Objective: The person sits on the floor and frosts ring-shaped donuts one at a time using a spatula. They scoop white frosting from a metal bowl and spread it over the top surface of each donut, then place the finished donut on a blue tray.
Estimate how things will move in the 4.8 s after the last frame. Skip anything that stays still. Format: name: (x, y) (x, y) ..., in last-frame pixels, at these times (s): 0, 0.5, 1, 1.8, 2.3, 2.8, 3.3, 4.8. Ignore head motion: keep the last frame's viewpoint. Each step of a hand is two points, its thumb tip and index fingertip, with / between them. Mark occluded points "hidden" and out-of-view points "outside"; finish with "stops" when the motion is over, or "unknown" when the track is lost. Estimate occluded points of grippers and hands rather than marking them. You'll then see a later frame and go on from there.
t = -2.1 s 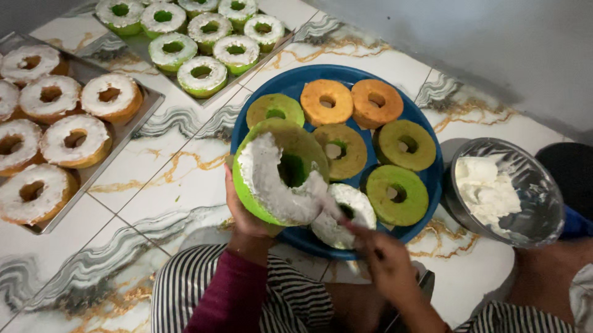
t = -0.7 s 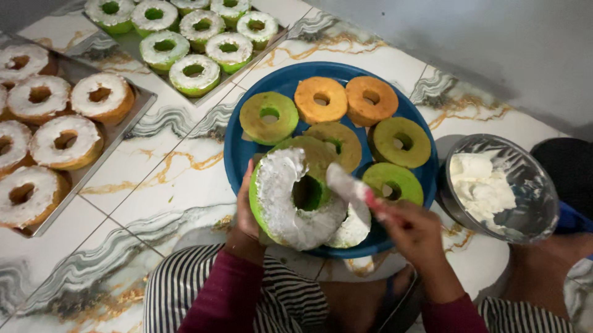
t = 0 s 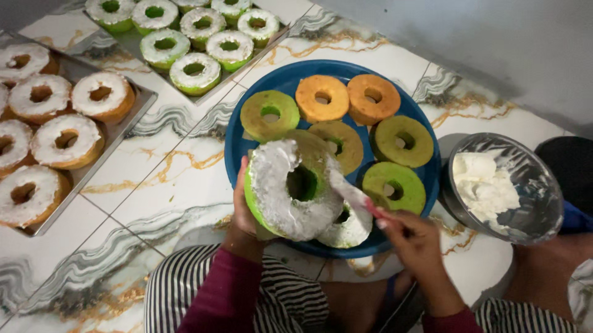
red-handled spatula: (363, 201) (326, 241) (347, 196) (341, 236) (356, 223) (337, 214) (483, 183) (429, 209)
green ring donut: (294, 185) (285, 176) (287, 182) (274, 172) (294, 182) (280, 173) (265, 168) (281, 159)
left hand: (243, 159)/(282, 151) (229, 168)/(268, 145) (267, 165)/(302, 149) (229, 170)/(256, 141) (238, 169)/(280, 148) (223, 179)/(254, 149) (242, 222)/(243, 155) (238, 170)/(272, 146)
right hand: (383, 228)/(381, 216) (354, 261)/(353, 253) (357, 220)/(359, 209) (373, 259)/(365, 252) (381, 242)/(374, 226) (359, 249)/(354, 235) (495, 198)/(491, 196) (453, 239)/(431, 225)

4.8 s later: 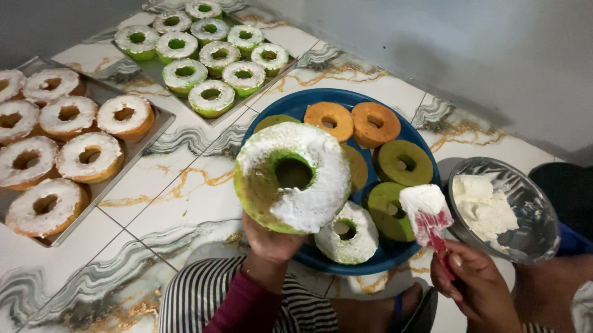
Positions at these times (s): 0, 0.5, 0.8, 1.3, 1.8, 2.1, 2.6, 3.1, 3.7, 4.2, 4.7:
red-handled spatula: (432, 228) (414, 228) (398, 213) (352, 194) (381, 200) (334, 225) (338, 235) (342, 219) (344, 228) (361, 233) (374, 198)
green ring donut: (292, 177) (283, 172) (288, 173) (289, 175) (289, 175) (285, 178) (283, 177) (270, 174) (294, 184) (296, 186) (305, 189)
left hand: (252, 186)/(284, 164) (250, 180)/(279, 157) (250, 184)/(276, 160) (238, 180)/(279, 154) (232, 183)/(270, 154) (236, 194)/(266, 165) (233, 195)/(264, 165) (222, 200)/(247, 166) (237, 190)/(272, 162) (242, 187)/(279, 163) (249, 187)/(288, 167)
right hand: (456, 257)/(434, 243) (437, 259)/(418, 247) (417, 253)/(406, 236) (365, 228)/(367, 214) (401, 229)/(399, 212) (362, 249)/(352, 236) (363, 252)/(352, 242) (358, 264)/(351, 250) (380, 243)/(372, 231) (390, 243)/(381, 231) (397, 229)/(389, 217)

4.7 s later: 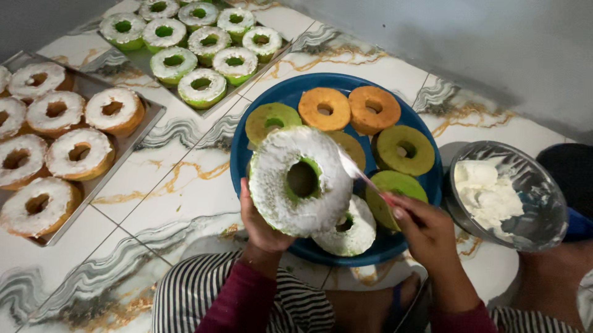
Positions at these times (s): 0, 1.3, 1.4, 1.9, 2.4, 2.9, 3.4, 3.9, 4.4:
red-handled spatula: (372, 188) (321, 231) (328, 214) (315, 230) (335, 226) (371, 195) (393, 182) (382, 183) (365, 194)
green ring donut: (300, 180) (289, 174) (292, 175) (307, 183) (332, 198) (331, 199) (329, 199) (314, 191) (313, 190)
left hand: (242, 181)/(282, 158) (244, 190)/(274, 164) (247, 189)/(282, 167) (263, 192)/(299, 170) (282, 190)/(316, 178) (277, 185)/(317, 177) (274, 180)/(308, 172) (258, 178)/(294, 165) (258, 177)/(288, 161)
right hand: (396, 219)/(388, 207) (354, 255)/(347, 242) (351, 253)/(343, 240) (345, 249)/(338, 231) (371, 231)/(361, 216) (391, 214)/(384, 201) (420, 197)/(412, 186) (404, 201)/(398, 192) (390, 211)/(389, 212)

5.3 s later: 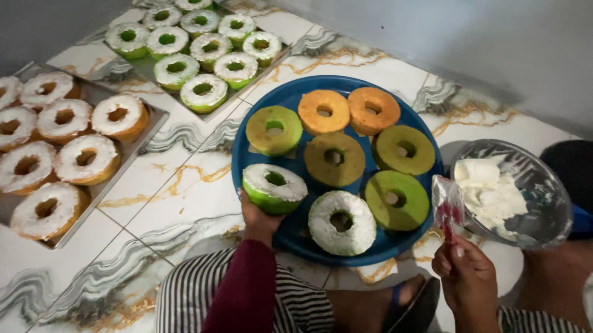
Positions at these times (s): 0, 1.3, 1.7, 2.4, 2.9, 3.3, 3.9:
red-handled spatula: (448, 217) (516, 262) (510, 271) (521, 270) (511, 247) (455, 183) (476, 205)
green ring donut with browned top: (335, 159) (336, 160) (334, 161) (355, 160) (341, 139) (382, 199) (431, 236)
left hand: (238, 185)/(266, 172) (325, 139)/(308, 138) (325, 143)/(313, 144) (342, 134)/(345, 139) (314, 127)/(322, 121) (336, 190)/(352, 178) (352, 200)/(387, 196)
right hand: (459, 249)/(448, 236) (526, 302)/(511, 286) (519, 314)/(515, 296) (531, 312)/(516, 289) (522, 282)/(508, 283) (441, 211)/(431, 203) (458, 213)/(441, 205)

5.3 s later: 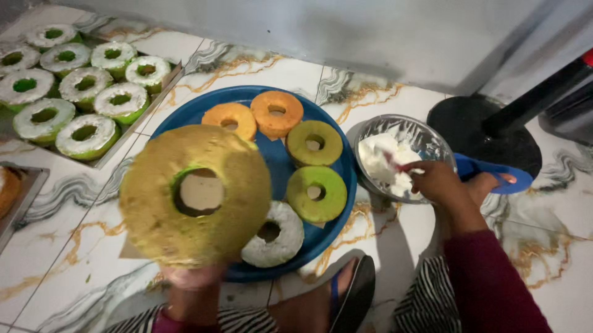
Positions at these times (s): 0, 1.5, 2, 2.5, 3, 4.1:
red-handled spatula: (395, 164) (295, 224) (289, 215) (298, 214) (292, 246) (311, 255)
green ring donut with browned top: (196, 194) (224, 198) (227, 197) (232, 197) (235, 204) (225, 201)
left hand: (162, 223)/(188, 195) (173, 223)/(199, 184) (179, 221)/(201, 186) (178, 215)/(208, 180) (178, 212)/(213, 180) (172, 229)/(202, 187)
right hand: (408, 172)/(403, 169) (325, 253)/(314, 236) (312, 237)/(304, 225) (323, 234)/(314, 219) (323, 251)/(311, 240) (323, 249)/(317, 241)

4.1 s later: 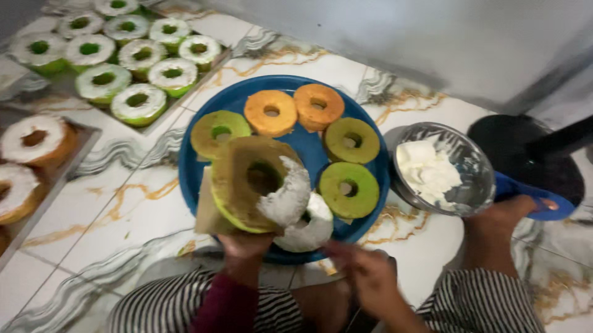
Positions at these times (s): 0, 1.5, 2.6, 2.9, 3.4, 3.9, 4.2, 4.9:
red-handled spatula: (334, 250) (335, 218) (341, 224) (310, 245) (350, 188) (357, 191) (365, 221) (341, 252)
green ring donut with browned top: (260, 184) (278, 199) (270, 192) (268, 193) (279, 197) (290, 203) (280, 207) (285, 210)
left hand: (210, 202)/(240, 167) (235, 200)/(270, 180) (235, 195)/(259, 172) (242, 201)/(255, 178) (261, 200)/(267, 175) (258, 198)/(277, 180) (249, 198)/(270, 183) (244, 190)/(273, 178)
right hand: (347, 245)/(341, 237) (359, 249)/(350, 229) (356, 250)/(348, 239) (347, 260)/(337, 253) (370, 224)/(366, 209) (385, 214)/(382, 200) (381, 228)/(379, 228) (372, 258)/(363, 246)

